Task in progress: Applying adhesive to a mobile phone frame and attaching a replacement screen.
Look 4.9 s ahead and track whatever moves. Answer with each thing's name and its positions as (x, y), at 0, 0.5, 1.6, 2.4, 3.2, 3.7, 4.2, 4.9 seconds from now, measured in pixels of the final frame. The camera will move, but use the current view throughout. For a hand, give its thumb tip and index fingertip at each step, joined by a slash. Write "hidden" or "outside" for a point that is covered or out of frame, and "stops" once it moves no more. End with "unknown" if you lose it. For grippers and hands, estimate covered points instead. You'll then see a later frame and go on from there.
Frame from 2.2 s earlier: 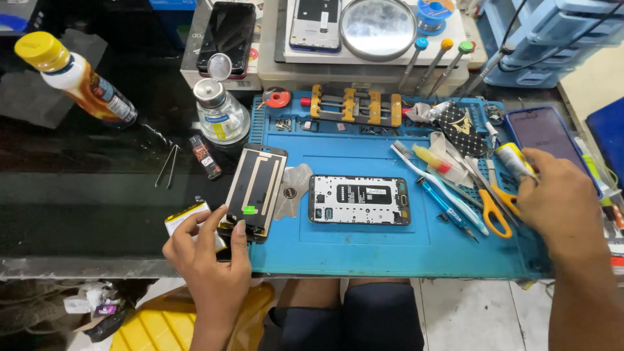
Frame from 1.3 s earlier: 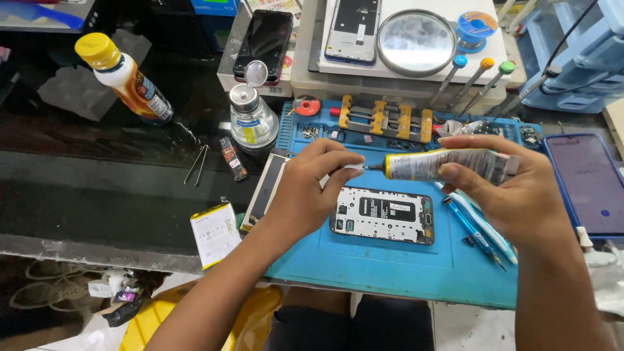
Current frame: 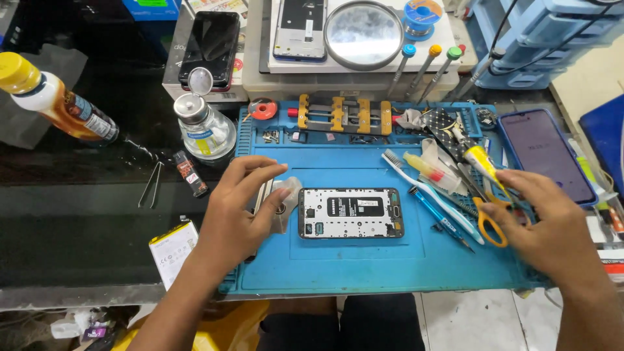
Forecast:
crumpled white glue tube: (606, 249) (606, 249) (318, 175) (334, 130) (378, 122) (314, 167) (311, 173) (345, 134)
white cap of the white glue tube: (542, 212) (542, 212) hidden (323, 148) (297, 127) (280, 114) (277, 115) (309, 144)
left hand: (283, 189)/(283, 166) (256, 160)/(257, 142) (335, 168)/(346, 142) (329, 155)/(332, 139) (283, 124)/(286, 118) (277, 116)/(280, 107) (279, 117)/(281, 107) (314, 154)/(316, 137)
right hand: (485, 215)/(500, 173) (577, 189)/(604, 165) (343, 174)/(332, 130) (349, 140)/(361, 107) (387, 132)/(390, 114) (332, 181)/(330, 164) (327, 181)/(329, 173) (371, 135)/(367, 129)

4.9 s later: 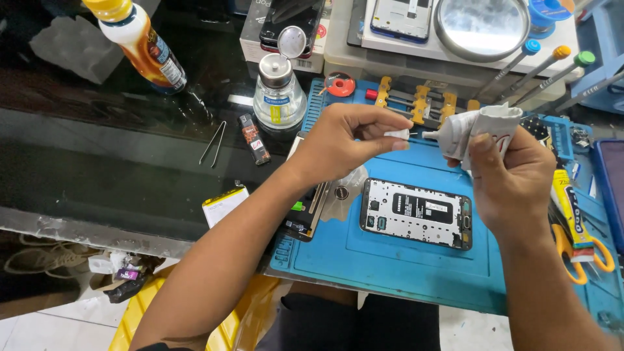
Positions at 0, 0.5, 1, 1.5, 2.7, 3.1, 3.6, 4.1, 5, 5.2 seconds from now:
yellow and silver glue tube: (570, 210) (570, 210) (570, 210) (570, 210) (570, 210) (570, 210) (572, 196) (509, 132) (442, 171) (437, 171)
white cap of the yellow glue tube: (545, 149) (545, 149) (545, 149) (545, 149) (545, 149) (545, 149) (496, 163) (394, 134) (373, 107) (375, 107)
crumpled white glue tube: (476, 134) (473, 137) (475, 134) (472, 136) (591, 154) (597, 207) stops
white cap of the white glue tube: (397, 135) (399, 141) (402, 140) (400, 142) (511, 136) (578, 172) stops
left hand: (404, 147)/(410, 128) (406, 150)/(412, 133) (408, 150)/(415, 131) (407, 151)/(415, 133) (401, 134)/(411, 96) (400, 122)/(412, 93) (412, 142)/(424, 108) (400, 139)/(409, 126) (373, 108)/(381, 98) (374, 109)/(383, 97)
right hand: (477, 139)/(465, 130) (470, 143)/(461, 135) (476, 139)/(463, 133) (470, 141)/(457, 135) (563, 170)/(588, 141) (623, 233)/outside (616, 214)/(614, 189) (507, 128)/(506, 118) (440, 171)/(442, 162) (434, 170)/(436, 166)

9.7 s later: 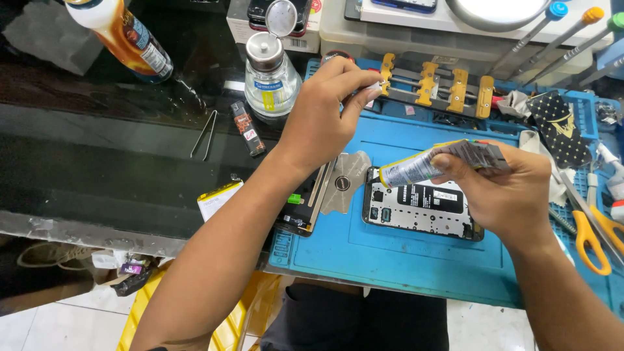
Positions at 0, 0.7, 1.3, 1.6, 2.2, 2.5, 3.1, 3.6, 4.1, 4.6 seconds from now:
right hand: (437, 163)/(440, 153) (437, 164)/(439, 153) (438, 168)/(440, 154) (437, 167)/(440, 153) (437, 168)/(441, 154) (438, 168)/(440, 153) (436, 168)/(440, 154) (436, 169)/(439, 157) (434, 173)/(436, 163) (434, 173)/(434, 166)

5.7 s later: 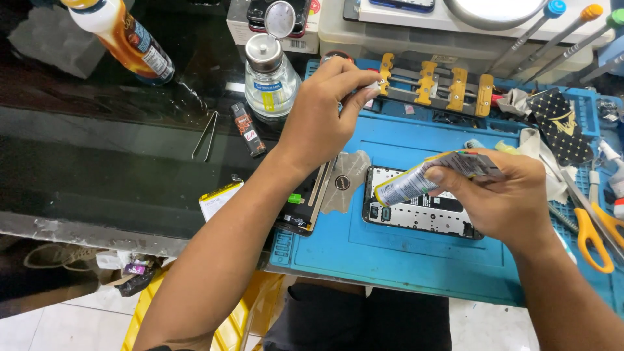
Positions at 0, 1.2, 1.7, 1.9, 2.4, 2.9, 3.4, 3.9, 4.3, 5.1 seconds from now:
yellow and silver glue tube: (434, 176) (429, 185) (430, 187) (430, 187) (433, 189) (431, 187) (432, 188) (435, 187) (438, 188) (441, 189)
right hand: (430, 176)/(432, 172) (427, 188)/(429, 176) (427, 190)/(428, 178) (429, 190)/(429, 179) (430, 191)/(430, 178) (429, 189)/(430, 177) (429, 191)/(429, 175) (432, 191)/(431, 177) (435, 191)/(435, 178) (439, 191)/(436, 176)

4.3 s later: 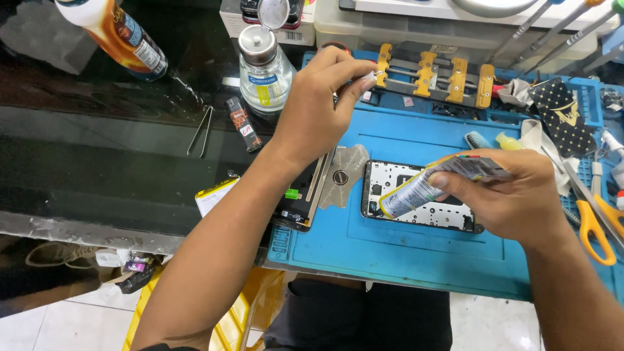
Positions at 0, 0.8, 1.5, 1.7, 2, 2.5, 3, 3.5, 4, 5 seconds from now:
yellow and silver glue tube: (438, 181) (440, 183) (445, 185) (447, 185) (450, 185) (454, 187) (458, 188) (462, 190) (468, 192) (474, 195)
left hand: (367, 80)/(376, 68) (366, 79)/(375, 69) (366, 79)/(375, 70) (366, 79)/(375, 69) (366, 79)/(376, 68) (365, 79)/(375, 67) (365, 79)/(375, 68) (364, 79)/(374, 68) (364, 79)/(374, 67) (404, 181)/(396, 152)
right hand: (435, 185)/(435, 171) (438, 185)/(436, 170) (443, 185)/(440, 172) (444, 186)/(443, 172) (446, 187)/(446, 171) (452, 187)/(451, 174) (456, 188)/(454, 175) (460, 194)/(460, 176) (465, 195)/(467, 176) (474, 196)/(474, 181)

